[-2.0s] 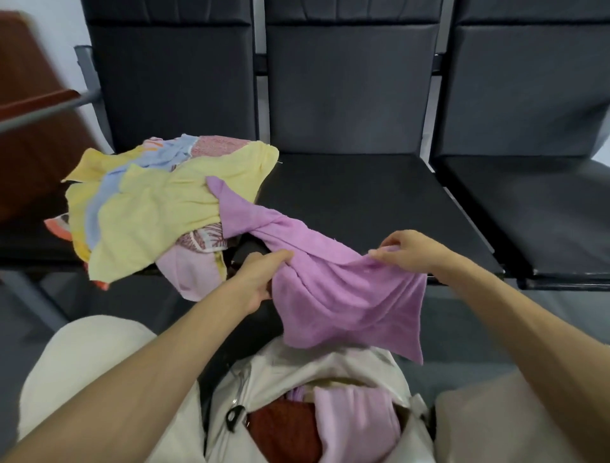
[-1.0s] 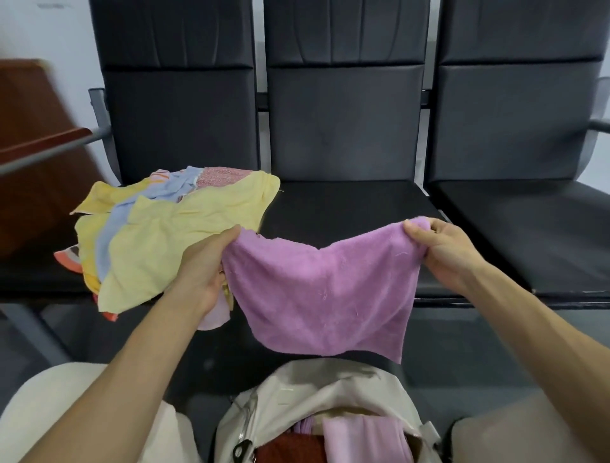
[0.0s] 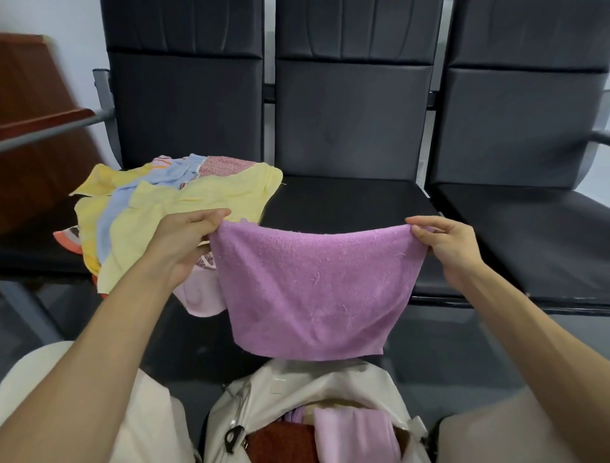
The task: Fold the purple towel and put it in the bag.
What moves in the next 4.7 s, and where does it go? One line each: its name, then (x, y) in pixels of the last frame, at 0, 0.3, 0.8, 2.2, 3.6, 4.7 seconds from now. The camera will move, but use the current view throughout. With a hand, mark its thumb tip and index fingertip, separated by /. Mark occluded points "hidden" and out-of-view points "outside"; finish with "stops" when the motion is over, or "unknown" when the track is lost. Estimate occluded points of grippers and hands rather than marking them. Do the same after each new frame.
purple towel: (316, 289) (316, 301) (316, 302) (332, 320) (321, 284) (327, 288)
left hand: (224, 215)/(231, 212) (217, 228)/(226, 221) (233, 235)/(240, 247) (242, 206)/(250, 222) (218, 207)/(227, 212) (227, 225)/(235, 230)
right hand: (410, 229)/(408, 220) (398, 253)/(399, 231) (422, 243)/(407, 242) (437, 215)/(431, 230) (405, 225)/(413, 217) (429, 218)/(414, 217)

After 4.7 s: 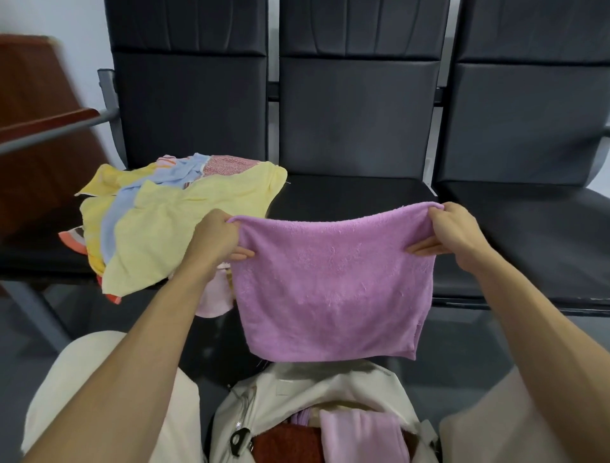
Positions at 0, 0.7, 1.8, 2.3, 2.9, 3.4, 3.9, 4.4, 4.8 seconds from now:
purple towel: (334, 288) (340, 267) (343, 241) (341, 247) (342, 252) (351, 252) (350, 242) (371, 260) (358, 275)
left hand: (231, 224)/(240, 229) (275, 247)/(277, 250) (263, 239)/(271, 240) (270, 239)/(256, 235) (268, 223)/(269, 225) (316, 193)/(325, 191) (399, 233)/(402, 249) (343, 241)/(334, 232) (338, 269)/(327, 262)
right hand: (438, 216)/(422, 215) (406, 268)/(397, 269) (429, 251)/(408, 244) (413, 253)/(422, 248) (394, 255)/(403, 256) (392, 260)/(399, 259) (400, 257)/(402, 256) (400, 243)/(405, 263) (378, 266)/(380, 264)

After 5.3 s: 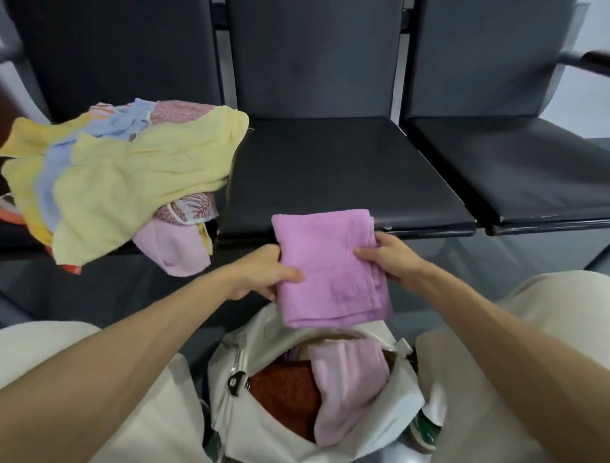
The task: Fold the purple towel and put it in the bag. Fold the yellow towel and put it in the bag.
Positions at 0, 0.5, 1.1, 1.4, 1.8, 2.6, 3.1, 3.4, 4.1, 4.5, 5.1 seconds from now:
purple towel: (330, 268) (349, 363) (336, 357) (334, 366) (330, 361) (341, 346) stops
pale yellow towel: (138, 177) (138, 177) (138, 177) (138, 177) (138, 177) (138, 177) (138, 177) (138, 177) (209, 200) (297, 188) (308, 216)
white zippered bag: (315, 387) (315, 387) (312, 375) (318, 375) (318, 381) (309, 344) stops
left hand: (305, 276)/(305, 263) (336, 352)/(330, 346) (303, 320)/(307, 324) (324, 287)/(322, 295) (325, 276)/(323, 285) (297, 234)/(305, 236) (136, 191)/(146, 180) (134, 215)/(131, 204) (208, 178)/(208, 180) (230, 161)/(241, 160) (286, 190)/(282, 195)
right hand: (356, 253)/(354, 247) (376, 352)/(386, 343) (341, 364)/(335, 344) (338, 376)/(324, 340) (339, 378)/(323, 333) (334, 254)/(315, 254) (220, 200)/(209, 195) (190, 198)/(187, 196) (219, 166)/(216, 172) (327, 150)/(326, 151) (333, 200)/(341, 204)

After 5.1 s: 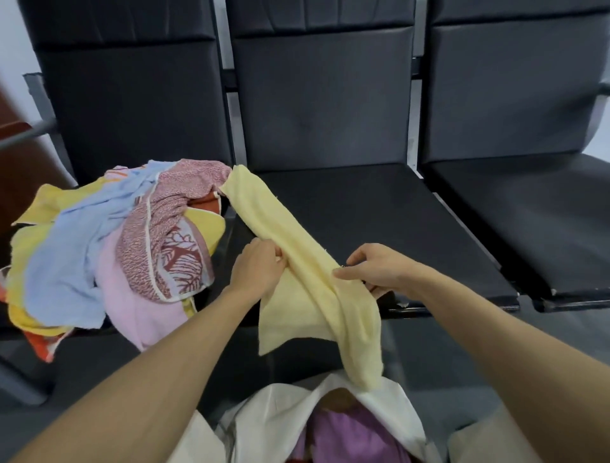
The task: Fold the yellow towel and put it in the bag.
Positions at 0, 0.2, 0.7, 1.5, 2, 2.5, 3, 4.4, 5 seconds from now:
pale yellow towel: (310, 282) (303, 282) (310, 295) (310, 290) (314, 293) (323, 295) (327, 294) (328, 295) (323, 296)
left hand: (282, 255)/(279, 260) (279, 264)/(281, 260) (230, 304)/(231, 289) (239, 247)/(228, 255) (220, 297)/(225, 285) (210, 265)/(214, 266) (205, 243)/(201, 232) (214, 237)/(217, 235) (209, 233)/(209, 241)
right hand: (332, 271)/(344, 272) (321, 273)/(333, 274) (367, 285)/(377, 289) (349, 239)/(355, 248) (368, 273)/(376, 276) (390, 239)/(395, 262) (405, 212)/(395, 229) (411, 229)/(411, 220) (402, 228)/(404, 232)

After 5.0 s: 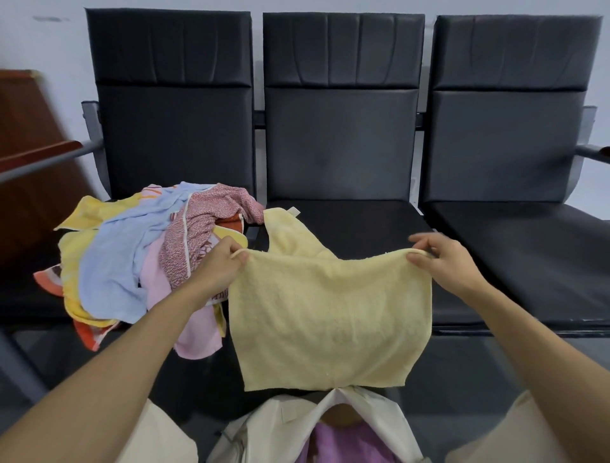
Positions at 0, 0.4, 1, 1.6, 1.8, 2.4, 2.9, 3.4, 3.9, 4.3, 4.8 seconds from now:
pale yellow towel: (330, 315) (337, 320) (334, 306) (332, 311) (333, 308) (330, 309) (332, 315) (329, 295) (328, 287) (331, 305) (341, 295)
left hand: (246, 248)/(246, 255) (260, 239)/(263, 245) (235, 221)/(235, 220) (238, 227)/(241, 229) (236, 230)/(238, 227) (241, 234)/(244, 236) (235, 250)/(229, 236) (220, 216)/(218, 216) (233, 215)/(230, 218) (268, 280)/(262, 282) (282, 277)/(286, 272)
right hand: (408, 255)/(409, 258) (405, 246)/(404, 253) (437, 217)/(426, 221) (433, 222)/(429, 229) (432, 225)/(428, 226) (433, 219)/(429, 233) (426, 236)/(428, 222) (434, 214)/(436, 209) (431, 201)/(428, 210) (396, 283)/(391, 293) (383, 280)/(389, 267)

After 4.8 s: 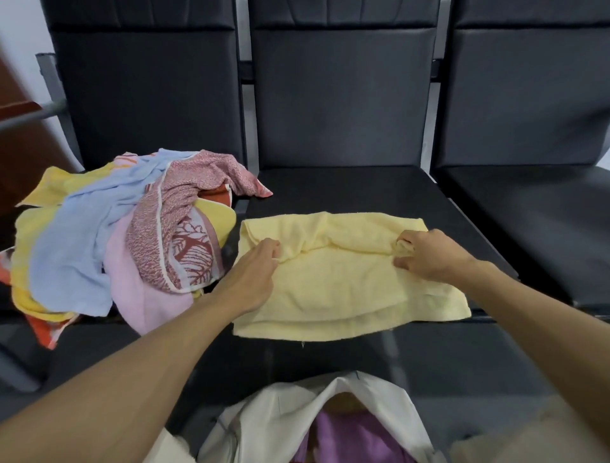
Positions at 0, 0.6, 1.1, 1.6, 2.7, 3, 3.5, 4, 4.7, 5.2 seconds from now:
pale yellow towel: (343, 277) (347, 259) (341, 257) (335, 245) (335, 262) (337, 267) (365, 267) (370, 269) (313, 355) (312, 460)
left hand: (274, 257)/(279, 251) (255, 220)/(258, 215) (256, 256)/(256, 259) (237, 237)/(237, 239) (248, 250)/(248, 245) (256, 209)/(258, 212) (372, 236)/(387, 240) (377, 252)/(390, 244) (283, 371)/(304, 366) (277, 446)/(276, 405)
right hand: (393, 259)/(399, 243) (442, 219)/(414, 212) (412, 259)/(400, 264) (441, 234)/(421, 240) (410, 279)/(413, 271) (402, 249)/(402, 255) (402, 255)/(390, 261) (401, 236)/(389, 256) (341, 335)/(335, 321) outside/(373, 429)

